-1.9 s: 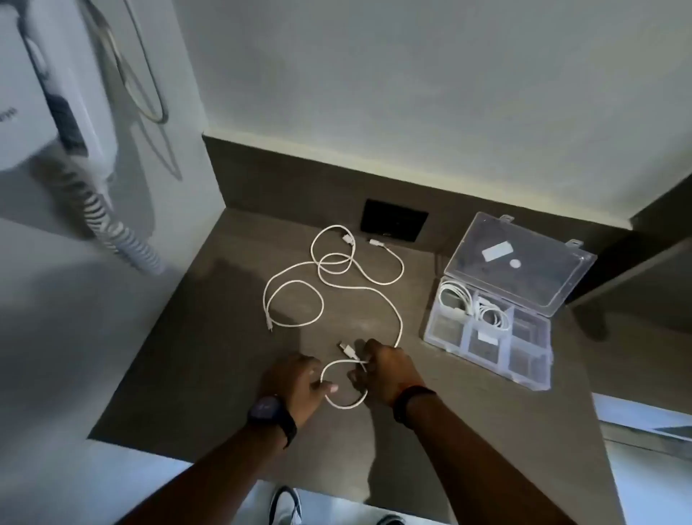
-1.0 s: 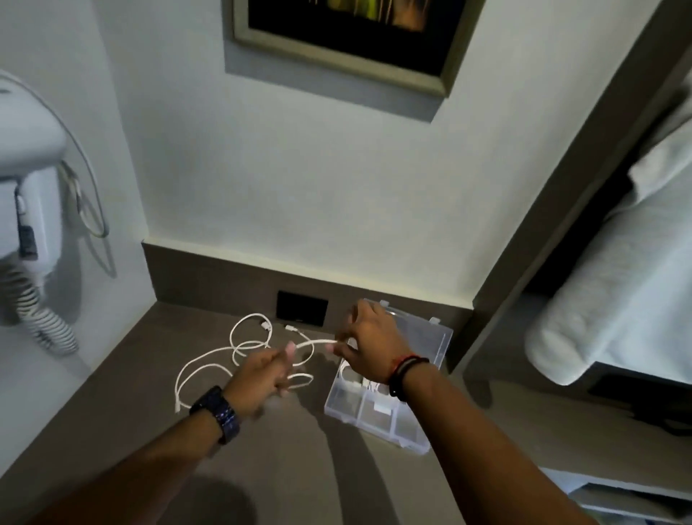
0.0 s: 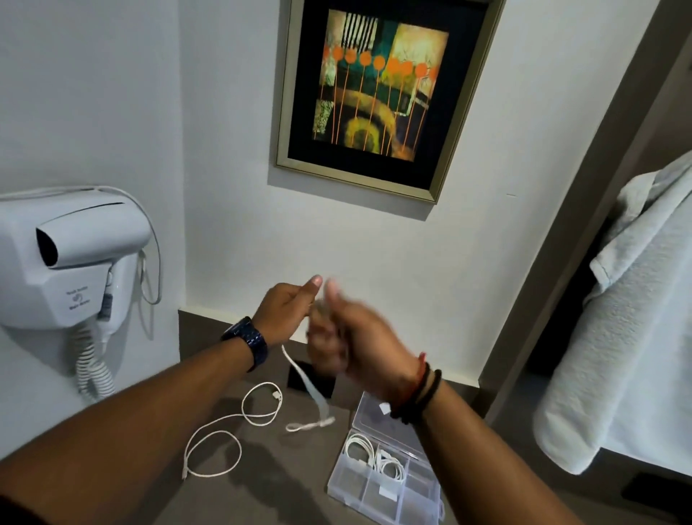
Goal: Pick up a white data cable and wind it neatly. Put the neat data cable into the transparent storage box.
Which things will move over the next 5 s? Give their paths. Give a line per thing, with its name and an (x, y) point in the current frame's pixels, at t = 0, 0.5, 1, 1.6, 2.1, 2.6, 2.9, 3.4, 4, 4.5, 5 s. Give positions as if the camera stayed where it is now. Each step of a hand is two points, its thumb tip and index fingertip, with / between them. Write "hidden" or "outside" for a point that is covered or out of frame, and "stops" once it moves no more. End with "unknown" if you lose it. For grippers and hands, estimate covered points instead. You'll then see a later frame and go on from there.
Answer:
white data cable: (297, 368) (250, 385) (339, 274) (339, 305) (362, 259) (380, 273) (391, 296) (388, 313) (399, 348) (409, 388) (351, 439)
left hand: (318, 276)/(300, 317) (324, 262)/(316, 294) (308, 242)/(314, 283) (325, 257)/(320, 263) (354, 268)/(368, 257) (368, 285)/(381, 283) (373, 291)/(388, 297) (368, 302)/(381, 297) (380, 336)/(367, 327) (397, 372)/(390, 365) (344, 450)/(340, 442)
right hand: (326, 272)/(333, 324) (349, 220)/(347, 269) (326, 232)/(334, 295) (323, 262)/(351, 315) (376, 231)/(396, 278) (394, 259)/(413, 296) (383, 267)/(388, 304) (396, 301)/(382, 309) (407, 344)/(402, 361) (412, 387)/(416, 388) (359, 439)/(357, 433)

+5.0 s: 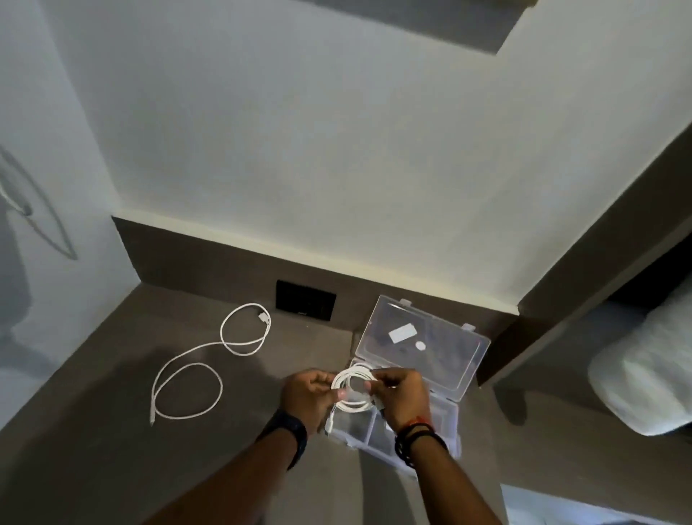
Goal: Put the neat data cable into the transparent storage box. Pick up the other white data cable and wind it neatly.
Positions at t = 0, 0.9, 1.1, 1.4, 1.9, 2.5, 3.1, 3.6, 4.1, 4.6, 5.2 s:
white data cable: (355, 388) (345, 425) (344, 428) (350, 427) (354, 422) (358, 423) (353, 418) (353, 418) (353, 418) hidden hidden
white data cable: (205, 347) (205, 347) (205, 347) (205, 347) (205, 347) (205, 347) (189, 343) (193, 345) (216, 472) hidden hidden
left hand: (346, 398)/(340, 390) (338, 424)/(337, 414) (340, 449)/(333, 417) (347, 426)/(335, 409) (355, 439)/(355, 437) (350, 425)/(343, 417) (164, 402)/(149, 405) (213, 365)/(204, 367) (249, 251)/(286, 330) outside/(197, 165) unknown
right hand: (364, 386)/(363, 379) (361, 445)/(360, 435) (366, 414)/(360, 416) (360, 437)/(359, 429) (375, 434)/(361, 431) (376, 399)/(367, 395) (203, 389)/(217, 390) (215, 326)/(204, 348) (284, 227)/(180, 165) unknown

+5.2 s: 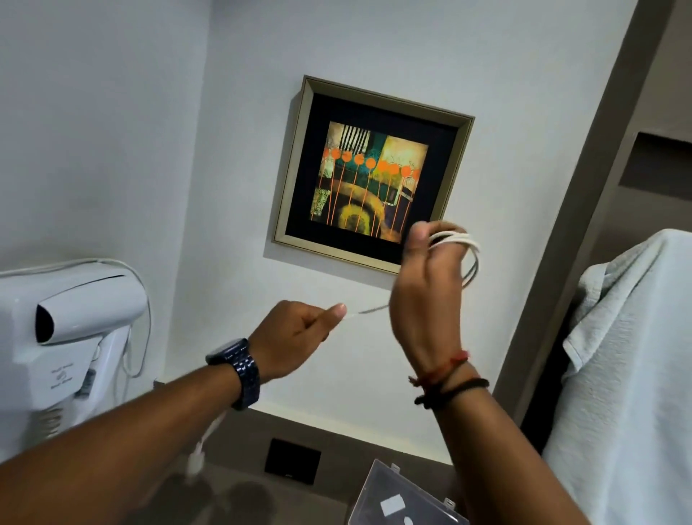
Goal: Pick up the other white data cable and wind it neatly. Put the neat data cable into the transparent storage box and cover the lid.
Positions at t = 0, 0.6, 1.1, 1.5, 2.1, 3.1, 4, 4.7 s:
white data cable: (454, 251) (437, 341) (442, 268) (326, 373) (357, 353) (371, 382) outside outside
left hand: (341, 305)/(309, 344) (358, 334)/(314, 362) (341, 361)/(318, 397) (318, 339)/(315, 341) (348, 338)/(360, 329) (345, 370)/(329, 358) outside outside
right hand: (411, 224)/(401, 240) (397, 323)/(401, 335) (424, 250)/(409, 256) (329, 354)/(352, 409) (377, 318)/(398, 368) (386, 363)/(365, 371) outside outside

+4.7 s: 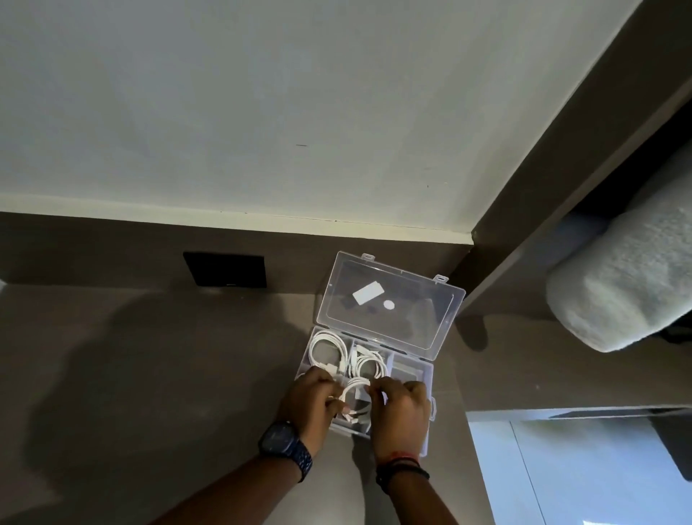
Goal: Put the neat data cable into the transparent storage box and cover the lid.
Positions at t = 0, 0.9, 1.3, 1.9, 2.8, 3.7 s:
white data cable: (356, 398) (354, 410) (363, 413) stops
transparent storage box: (378, 349) (378, 349) (378, 356) (362, 376) (359, 368) (364, 325)
left hand: (337, 399)/(340, 399) (347, 394)/(342, 388) (364, 297)/(342, 262) (319, 324)/(348, 307) (326, 431)/(323, 407) (327, 379)/(326, 358)
right hand: (366, 404)/(365, 395) (370, 431)/(376, 420) (420, 318)/(465, 309) (434, 339)/(442, 299) (398, 456)/(398, 417) (391, 380)/(391, 348)

